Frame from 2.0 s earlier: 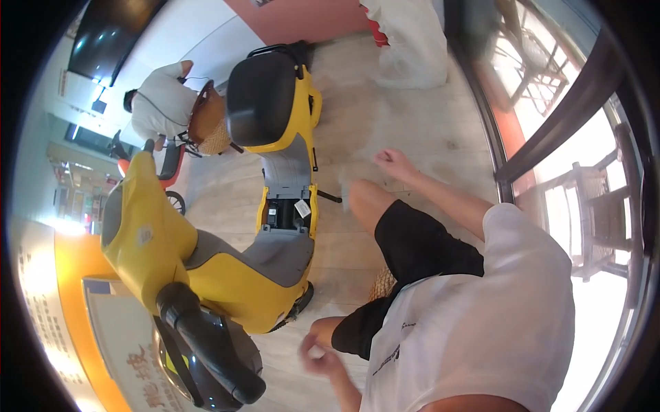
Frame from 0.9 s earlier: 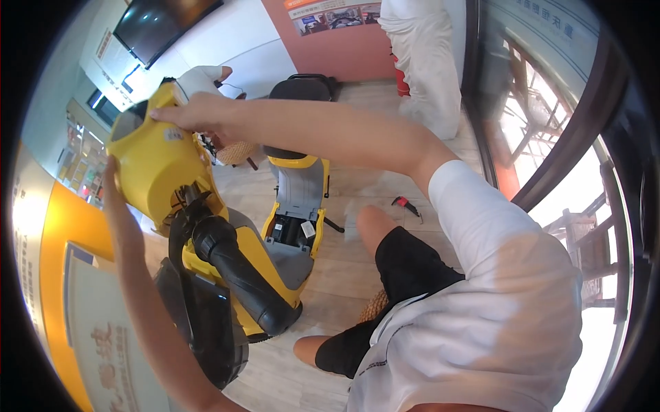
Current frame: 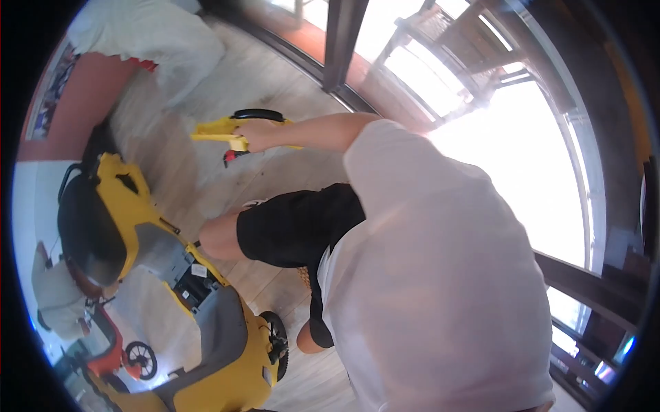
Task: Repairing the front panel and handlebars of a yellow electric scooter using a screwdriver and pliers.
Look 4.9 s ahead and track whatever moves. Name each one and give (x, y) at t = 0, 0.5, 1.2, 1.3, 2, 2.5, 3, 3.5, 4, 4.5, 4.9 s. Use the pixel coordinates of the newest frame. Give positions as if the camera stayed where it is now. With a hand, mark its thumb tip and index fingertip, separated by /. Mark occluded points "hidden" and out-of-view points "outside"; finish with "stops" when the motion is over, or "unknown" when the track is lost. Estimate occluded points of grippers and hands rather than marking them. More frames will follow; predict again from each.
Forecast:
yellow handlebar cover with black display: (239, 130) (294, 164) (289, 152) (289, 152) (289, 152) (289, 152) (289, 152) hidden hidden hidden hidden
yellow electric scooter: (196, 294) (196, 294) (196, 294) (196, 294) (196, 294) (196, 294) (196, 294) (196, 294) (181, 325) (167, 369) (152, 400)
small black hex key: hidden hidden hidden hidden hidden (187, 180) (161, 185) (100, 283) (110, 356) (121, 366) (113, 356)
left hand: (130, 383)/(116, 375) (144, 393)/(134, 386) outside outside outside outside outside outside outside outside outside
right hand: (248, 148)/(237, 141) (297, 176)/(299, 174) (208, 233)/(210, 234) (216, 254)/(219, 251) (242, 261)/(243, 255) (186, 184)/(200, 179) (152, 190)/(170, 185) (102, 300)/(118, 293) (127, 380)/(133, 371) (131, 382)/(137, 378) (125, 373)/(130, 362)

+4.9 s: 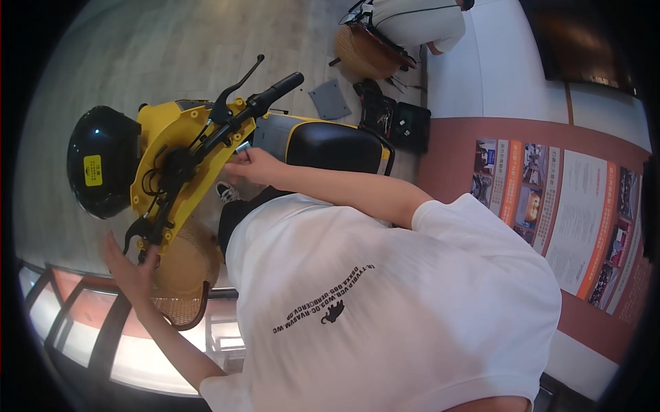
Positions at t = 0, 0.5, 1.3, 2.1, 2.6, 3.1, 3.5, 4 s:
yellow electric scooter: (196, 144) (195, 147) (197, 155) (200, 153) (215, 141) (200, 146) (195, 151) (200, 146)
small black hex key: (245, 156) (294, 152) (282, 163) hidden hidden hidden hidden hidden
left hand: (135, 246)/(108, 232) (152, 263)/(130, 253) (147, 255)/(127, 245) (151, 257)/(125, 245) (154, 264)/(126, 250) (169, 264)/(150, 259) (171, 261)/(155, 257) (164, 263)/(142, 254)
right hand: (225, 168)/(228, 171) (279, 157)/(276, 160) (281, 161)/(278, 163) (303, 121)/(309, 91) (279, 85)/(253, 72) (257, 58)/(240, 57) (258, 48)/(250, 48) (262, 55)/(254, 54)

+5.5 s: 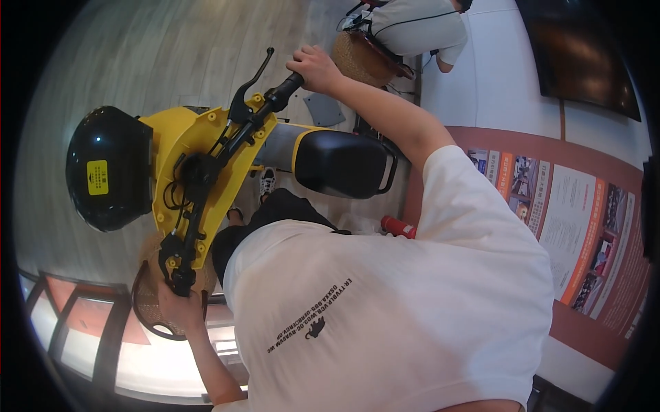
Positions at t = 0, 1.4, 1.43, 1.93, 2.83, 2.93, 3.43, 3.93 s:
yellow electric scooter: (217, 160) (217, 148) (216, 150) (218, 153) (224, 147) (226, 147) (231, 137) (226, 141)
left hand: (182, 287)/(166, 279) (167, 284)/(153, 274) (168, 284)/(153, 275) (165, 279)/(142, 268) (162, 278)/(144, 267) (162, 278)/(144, 266) (158, 267)/(128, 257) (158, 269)/(129, 262)
right hand: (300, 76)/(293, 70) (304, 93)/(304, 85) (305, 93)/(305, 86) (308, 93)/(307, 83) (304, 93)/(307, 87) (304, 94)/(306, 88) (303, 95)/(294, 73) (290, 106)/(272, 81)

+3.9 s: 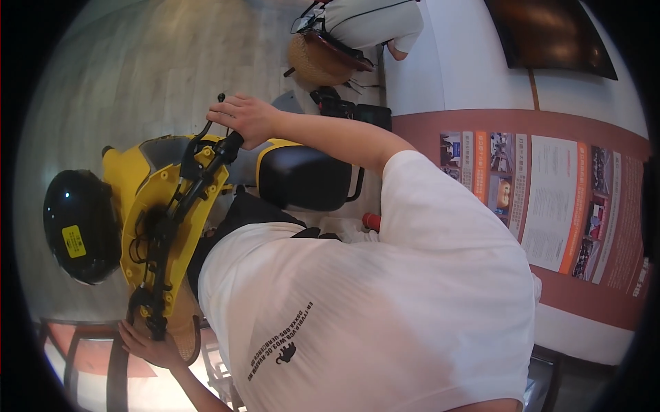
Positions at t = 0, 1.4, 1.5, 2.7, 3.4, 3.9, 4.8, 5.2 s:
yellow electric scooter: (180, 191) (183, 200) (185, 197) (175, 199) (175, 210) (174, 209) (175, 198) (175, 205)
left hand: (149, 321)/(122, 321) (155, 330)/(136, 329) (141, 333)/(121, 328) (155, 325)/(137, 328) (146, 334)/(126, 322) (151, 326)/(117, 316) (148, 326)/(121, 317) (135, 353)/(95, 334)

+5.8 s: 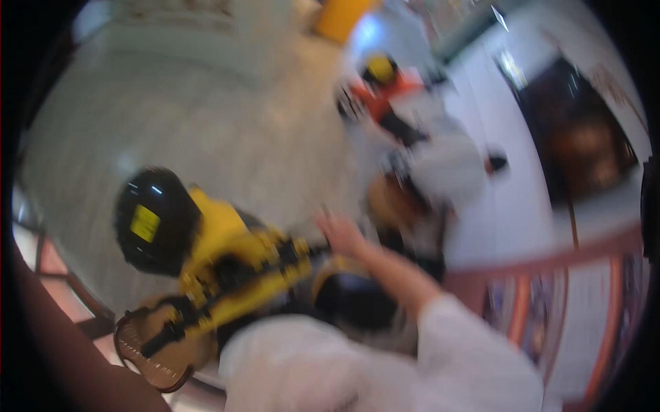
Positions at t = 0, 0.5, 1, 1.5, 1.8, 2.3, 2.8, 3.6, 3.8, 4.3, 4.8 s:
left hand: (113, 229)/(81, 189) (78, 300)/(45, 263) (154, 329)/(154, 318) (240, 305)/(237, 291) (241, 306)/(237, 287) (238, 305)/(236, 289) (231, 308)/(233, 300) (200, 319)/(195, 312) (201, 320)/(194, 312) (167, 341)/(150, 327) (175, 339)/(170, 328)

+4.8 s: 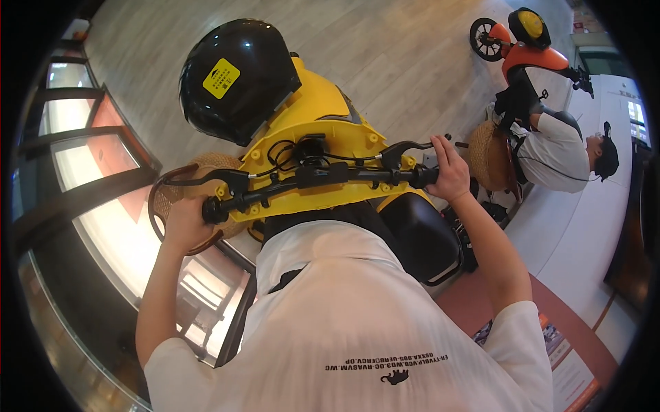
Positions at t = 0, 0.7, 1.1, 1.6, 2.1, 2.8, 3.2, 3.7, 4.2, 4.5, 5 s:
yellow electric scooter: (318, 165) (317, 169) (317, 169) (317, 170) (319, 160) (318, 165) (319, 167) (317, 162) (314, 156) (321, 151) (321, 148)
left hand: (211, 219)/(210, 205) (212, 221)/(207, 203) (213, 219)/(209, 203) (217, 227)/(210, 208) (240, 236)/(232, 224) (244, 236)/(233, 233) (248, 240)/(238, 231) (249, 240)/(236, 238) (238, 239)/(226, 243) (227, 237)/(220, 234) (223, 236)/(217, 235)
right hand: (428, 176)/(433, 137) (430, 176)/(435, 137) (430, 175)/(435, 139) (432, 173)/(435, 135) (437, 136)/(423, 91) (441, 134)/(430, 98) (448, 135)/(436, 103) (443, 133)/(435, 107) (438, 127)/(433, 104) (434, 128)/(432, 105) (429, 133)/(427, 104)

